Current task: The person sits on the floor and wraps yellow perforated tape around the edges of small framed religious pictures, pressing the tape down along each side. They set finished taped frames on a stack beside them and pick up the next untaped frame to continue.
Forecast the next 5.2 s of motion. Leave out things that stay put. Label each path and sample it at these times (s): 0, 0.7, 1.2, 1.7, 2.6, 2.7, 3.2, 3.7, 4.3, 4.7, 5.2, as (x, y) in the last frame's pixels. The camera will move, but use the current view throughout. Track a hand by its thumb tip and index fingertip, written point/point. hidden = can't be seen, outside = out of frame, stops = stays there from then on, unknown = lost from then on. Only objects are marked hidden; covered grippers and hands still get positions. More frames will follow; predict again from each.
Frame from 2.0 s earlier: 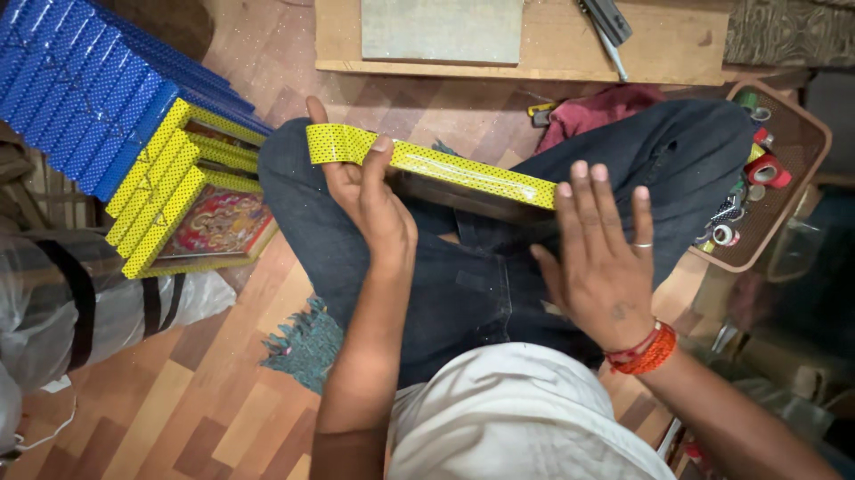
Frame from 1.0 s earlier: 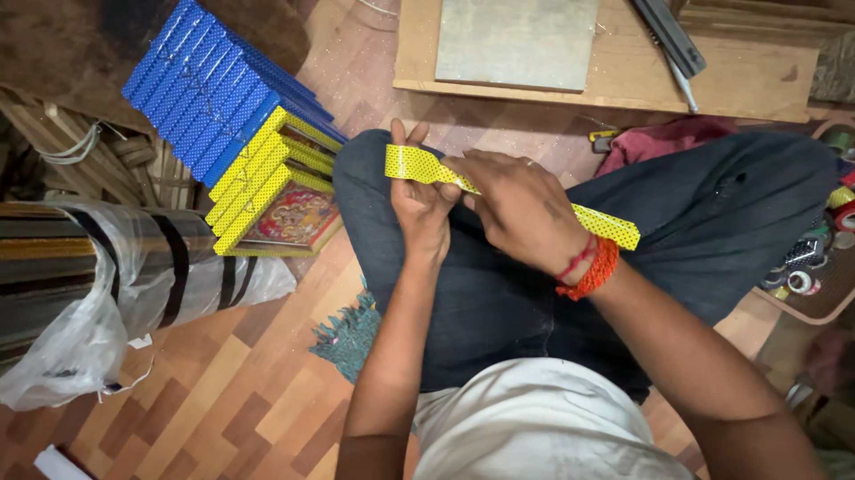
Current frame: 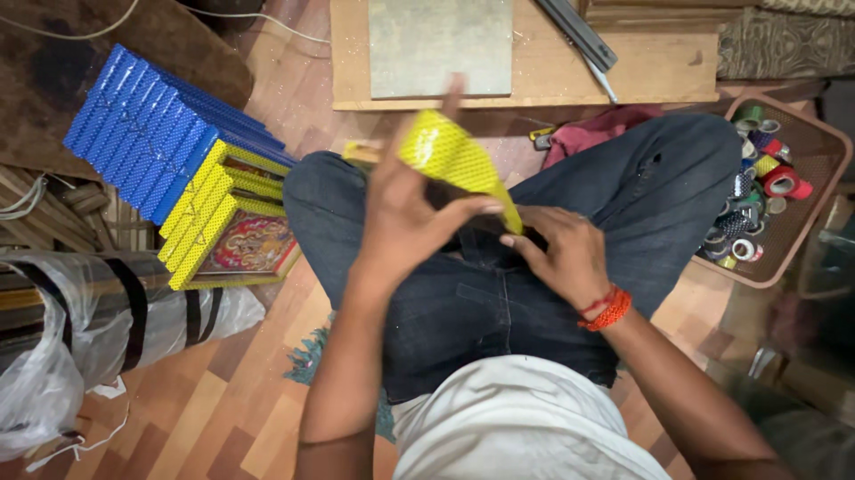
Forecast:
picture frame with yellow taped edges: (454, 193) (490, 166) (489, 169) (489, 168) (485, 169) (489, 171) (477, 183) (480, 184) (469, 226) (493, 262) (498, 277)
roll of yellow dotted tape: (427, 140) (381, 73) (380, 91) (388, 92) (384, 94) (385, 98) (380, 121) (377, 129) (357, 194) (396, 223) (431, 232)
small metal cutter blade: (517, 302) (517, 302) (517, 302) (517, 302) (517, 302) (517, 302) (517, 302) (517, 302) (472, 314) (480, 263) hidden
left hand: (494, 209)/(452, 107) (419, 94)/(383, 38) (434, 107)/(376, 53) (440, 106)/(383, 55) (409, 110)/(383, 55) (423, 113)/(382, 54) (428, 123)/(378, 80) (428, 128)/(376, 90) (410, 198)/(360, 158) (480, 260)/(403, 184) (510, 281)/(440, 186)
right hand: (507, 237)/(520, 211) (544, 183)/(548, 166) (550, 182)/(554, 164) (612, 131)/(600, 116) (436, 122)/(452, 84) (450, 127)/(474, 100) (478, 159)/(459, 109) (555, 202)/(535, 150) (507, 332)/(488, 301) (597, 261)/(528, 238) (622, 222)/(525, 191)

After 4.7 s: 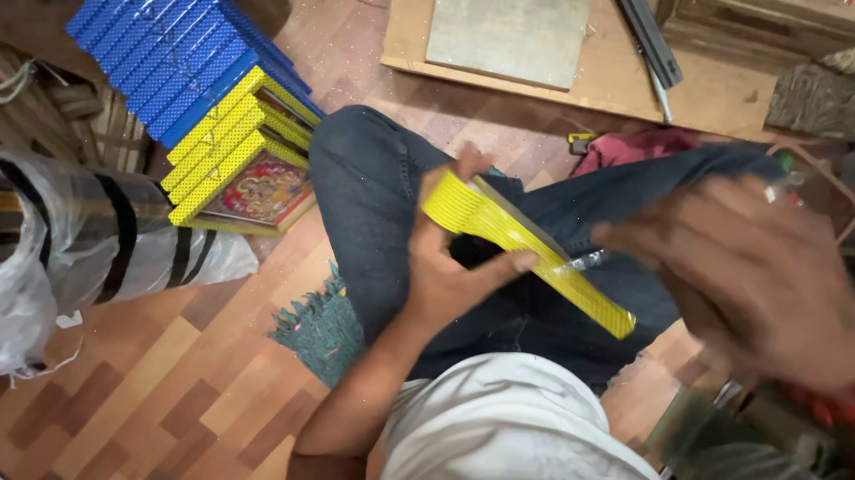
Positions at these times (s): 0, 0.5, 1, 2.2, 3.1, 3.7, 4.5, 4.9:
picture frame with yellow taped edges: (548, 260) (556, 277) (585, 237) (577, 264) (521, 250) (480, 274) (353, 292) (261, 232)
roll of yellow dotted tape: (450, 200) (489, 216) (471, 143) (531, 182) (428, 166) (364, 211) (252, 276) (184, 348)
small metal cutter blade: (581, 263) hidden hidden (518, 335) stops
left hand: (530, 255)/(468, 160) (563, 283)/(513, 170) (560, 216)/(488, 112) (549, 307)/(542, 141) (454, 231)/(436, 131) (402, 284)/(378, 178) (276, 268)/(239, 258) (203, 334)/(182, 321)
right hand: (664, 280)/(605, 243) (689, 245)/(597, 193) (582, 390)/(546, 357) (571, 287)/(573, 249) (577, 296)/(599, 266) (548, 279)/(542, 235) (416, 280)/(395, 267) (248, 263)/(197, 257)

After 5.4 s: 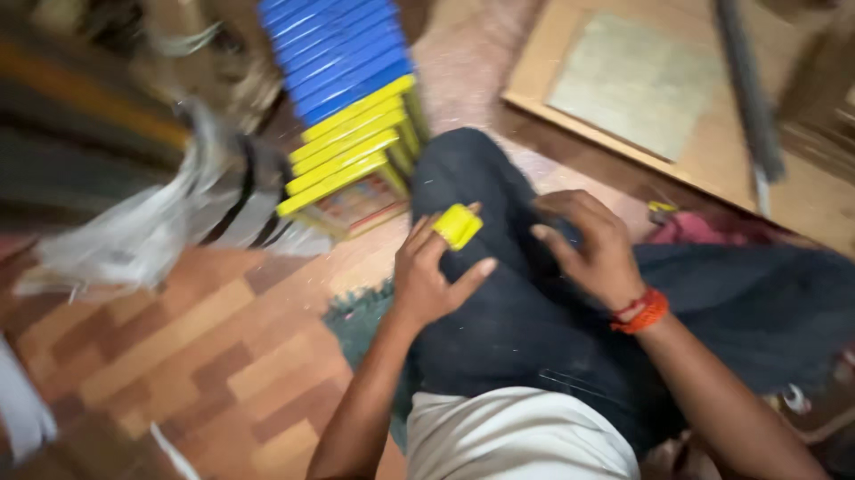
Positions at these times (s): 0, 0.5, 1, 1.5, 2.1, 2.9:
roll of yellow dotted tape: (457, 225) (448, 78) (451, 86) stops
plain wooden picture frame: hidden hidden outside outside (702, 54) (615, 98)
left hand: (484, 260)/(468, 220) (465, 113)/(449, 88) (485, 113)/(474, 90) (497, 111)/(494, 93) (500, 104)/(498, 84) (543, 134)/(551, 105)
right hand: (539, 231)/(542, 207) (757, 276)/(776, 261) (789, 64)/(826, 12) outside (720, 122)/(743, 103) (756, 410)/(766, 399)

